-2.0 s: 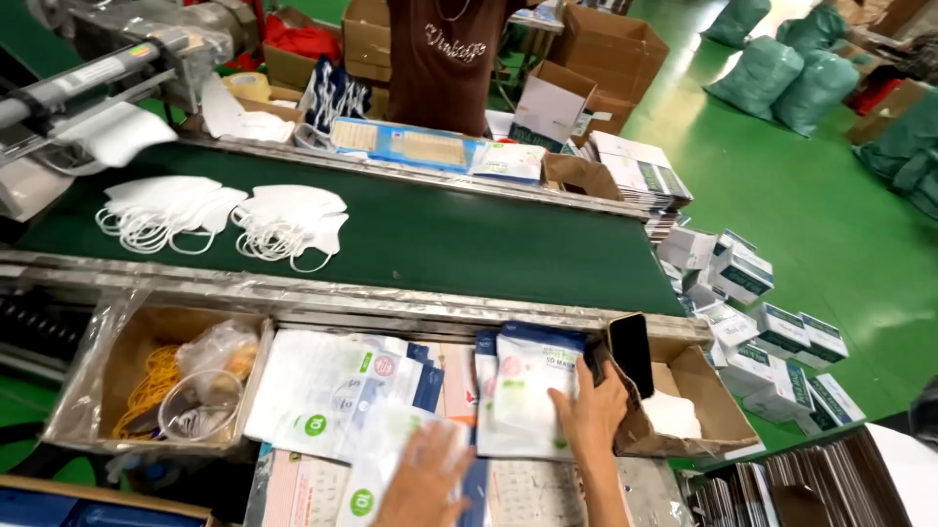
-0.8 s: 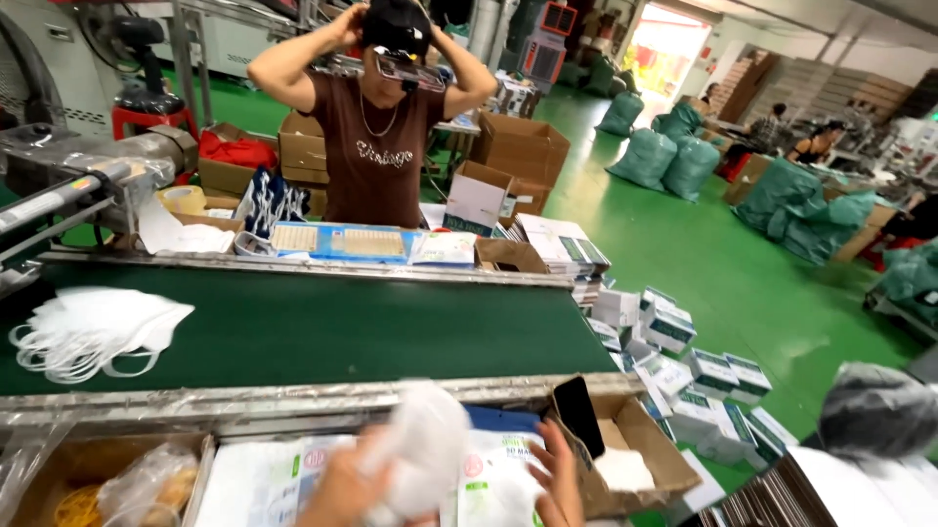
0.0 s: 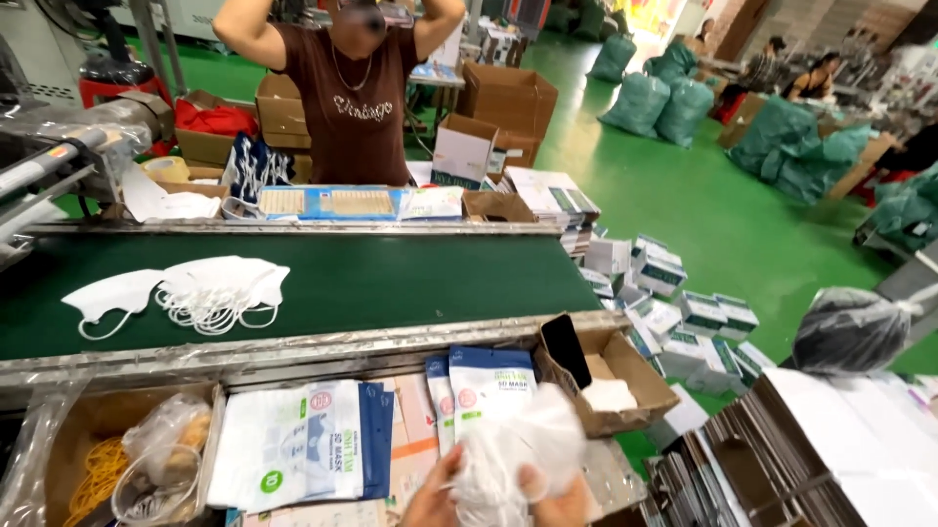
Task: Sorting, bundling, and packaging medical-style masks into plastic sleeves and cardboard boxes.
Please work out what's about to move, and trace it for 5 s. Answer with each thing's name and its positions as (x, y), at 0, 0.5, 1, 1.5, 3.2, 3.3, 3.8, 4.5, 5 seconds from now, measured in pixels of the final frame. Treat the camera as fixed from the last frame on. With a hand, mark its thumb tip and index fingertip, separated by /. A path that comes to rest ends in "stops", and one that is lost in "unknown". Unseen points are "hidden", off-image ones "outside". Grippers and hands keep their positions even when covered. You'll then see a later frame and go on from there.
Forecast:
stack of white masks: (516, 454) (462, 506) (467, 519) (474, 522) (429, 450) (438, 453) hidden hidden hidden
stack of white masks: (223, 291) (223, 291) (223, 291) (223, 291) (223, 291) (223, 291) (223, 291) (223, 291) (330, 287)
white and blue mask pouch: hidden hidden hidden hidden hidden (415, 397) (477, 475) (475, 513) (489, 405)
left hand: (454, 477)/(461, 455) outside/(428, 494) outside/(417, 449) outside/(447, 446) (409, 434)/(405, 383) (438, 449)/(437, 397) (479, 503)/(485, 464) (472, 489)/(470, 484) (403, 306)/(357, 254)
right hand: (523, 467)/(546, 432) (512, 521)/(582, 437) outside/(480, 487) outside/(471, 496) (428, 468)/(437, 427) (452, 465)/(450, 436) (485, 507)/(478, 488) (502, 507)/(517, 488) (504, 412)/(513, 376)

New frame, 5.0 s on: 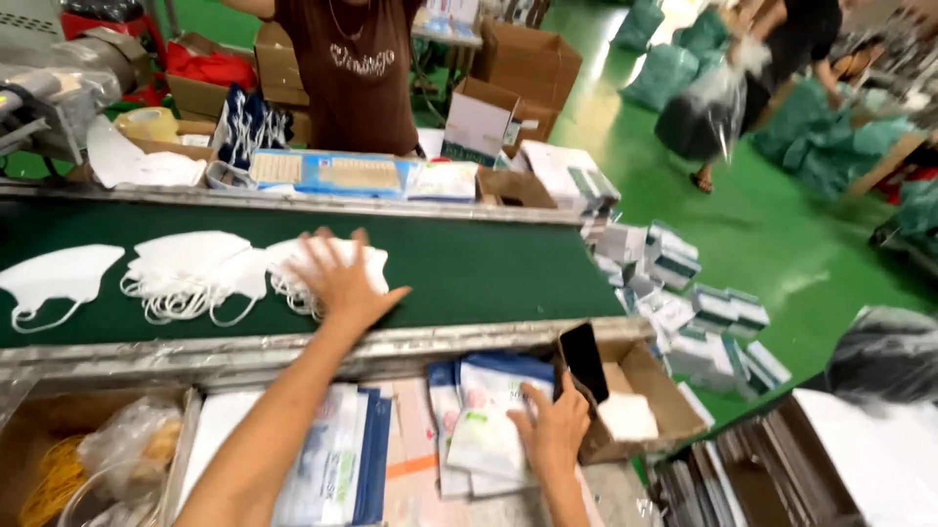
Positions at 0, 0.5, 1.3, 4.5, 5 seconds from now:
stack of white masks: (328, 272) (417, 308) (508, 516) outside hidden
white and blue mask pouch: (498, 417) (517, 423) stops
left hand: (408, 297)/(360, 236) (400, 315)/(398, 313) outside/(469, 514) (427, 480)/(418, 413) outside/(500, 505)
right hand: (511, 420)/(524, 383) (528, 434)/(563, 388) outside/(555, 493) (449, 509)/(454, 474) outside

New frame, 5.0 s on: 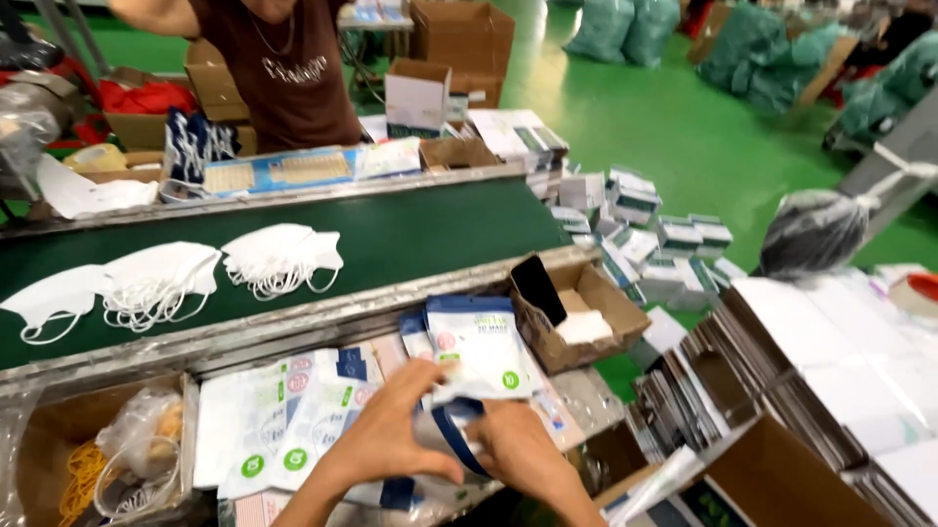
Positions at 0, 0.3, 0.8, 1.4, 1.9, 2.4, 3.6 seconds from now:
stack of white masks: (281, 258) (281, 258) (281, 258) (281, 258) (294, 252) (463, 385) (460, 463)
white and blue mask pouch: (451, 436) (449, 434) (463, 436) (468, 346) (476, 336) (480, 329) (480, 329)
left hand: (462, 443)/(456, 398) (463, 458)/(466, 423) (476, 425)/(473, 415) (443, 304)/(444, 318) (338, 268)/(289, 236) (444, 381)/(434, 345) (454, 479)/(422, 413)
right hand: (473, 451)/(472, 437) (473, 467)/(463, 449) (487, 430)/(493, 416) (488, 361)/(541, 294) (485, 357)/(466, 337) (486, 364)/(494, 322) (468, 457)/(470, 427)

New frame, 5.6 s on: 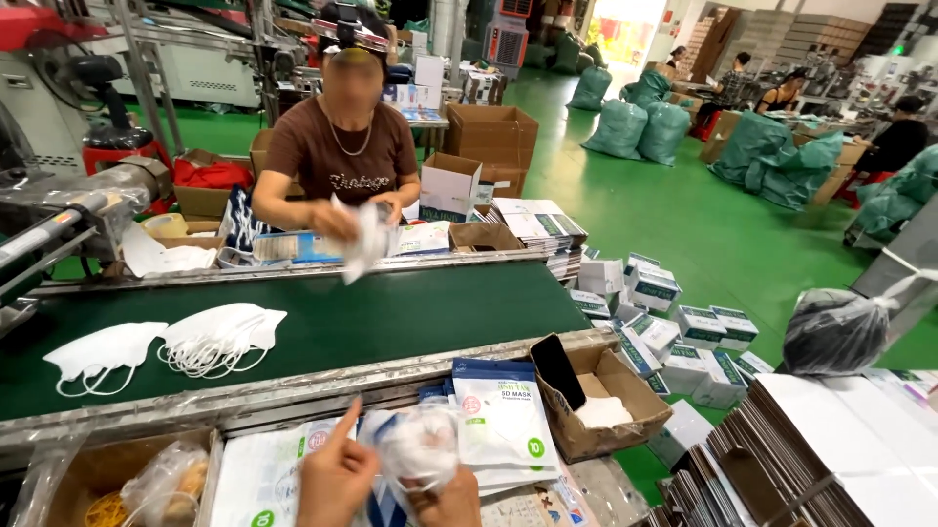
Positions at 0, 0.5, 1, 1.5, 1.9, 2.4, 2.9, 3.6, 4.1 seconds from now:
white and blue mask pouch: (403, 490) (455, 514) outside (450, 519) (472, 497) (485, 432) hidden hidden hidden
bunch of filled mask pouches: hidden hidden hidden hidden hidden hidden (501, 488) (601, 505) (591, 522)
white and blue mask pouch: hidden hidden hidden hidden hidden hidden (469, 415) (473, 423) (551, 518)
left hand: (370, 451)/(361, 412) (446, 516)/(439, 437) outside/(450, 513) (456, 500)/(451, 499) (469, 437)/(463, 458) (485, 421)/(449, 399) outside/(445, 438) (464, 439)/(433, 419) (546, 511)/(563, 469)
right hand: (400, 511)/(401, 483) outside/(475, 526) outside/(469, 513) (476, 500)/(484, 489) (513, 461)/(534, 428) (502, 427)/(529, 411) outside/(551, 459) (627, 503)/(571, 479) outside/(619, 512)

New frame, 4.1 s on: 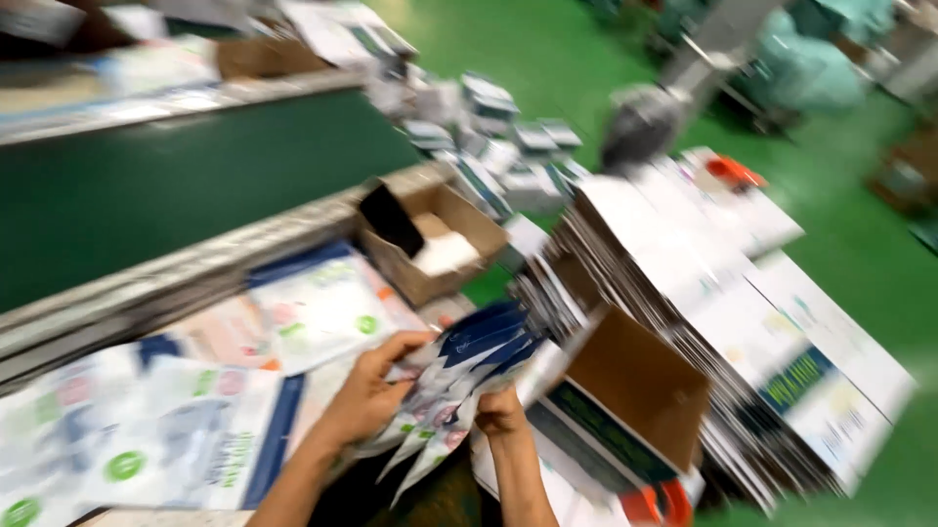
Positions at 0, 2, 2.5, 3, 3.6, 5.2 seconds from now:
stack of white masks: hidden (123, 165) (406, 393) (313, 389) (364, 426) hidden
bunch of filled mask pouches: (457, 384) hidden (568, 421) (568, 421) (568, 421) hidden
white and blue mask pouch: (191, 436) (191, 436) (191, 436) (191, 436) (191, 436) (345, 384)
left hand: (411, 379)/(422, 334) (149, 227)/(137, 211) (259, 383)/(259, 338) (353, 403)/(349, 384) (366, 448)/(384, 417) (325, 390)/(333, 352)
right hand: (480, 402)/(482, 345) (506, 389)/(510, 381) (433, 360)/(419, 306) (378, 371)/(426, 309) (353, 440)/(348, 357) (363, 386)/(365, 375)

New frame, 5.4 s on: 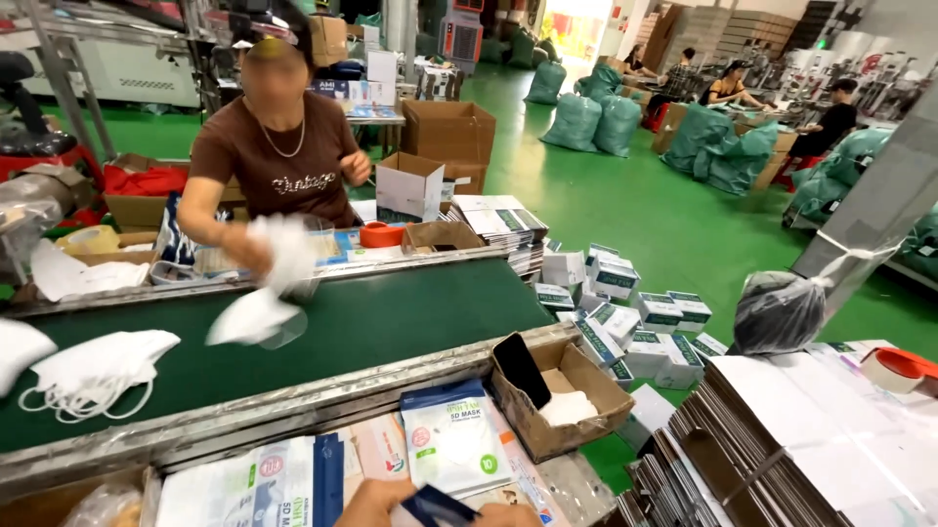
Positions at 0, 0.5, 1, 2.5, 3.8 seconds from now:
stack of white masks: (100, 372) (100, 372) (100, 372) (410, 522) outside
white and blue mask pouch: (434, 509) outside (432, 434) stops
left hand: (431, 521)/(441, 493) outside (390, 387)/(370, 352) (360, 492)/(368, 453) outside/(377, 507)
right hand: outside/(468, 515) outside (444, 444)/(479, 386) (446, 503)/(443, 456) outside/(418, 513)

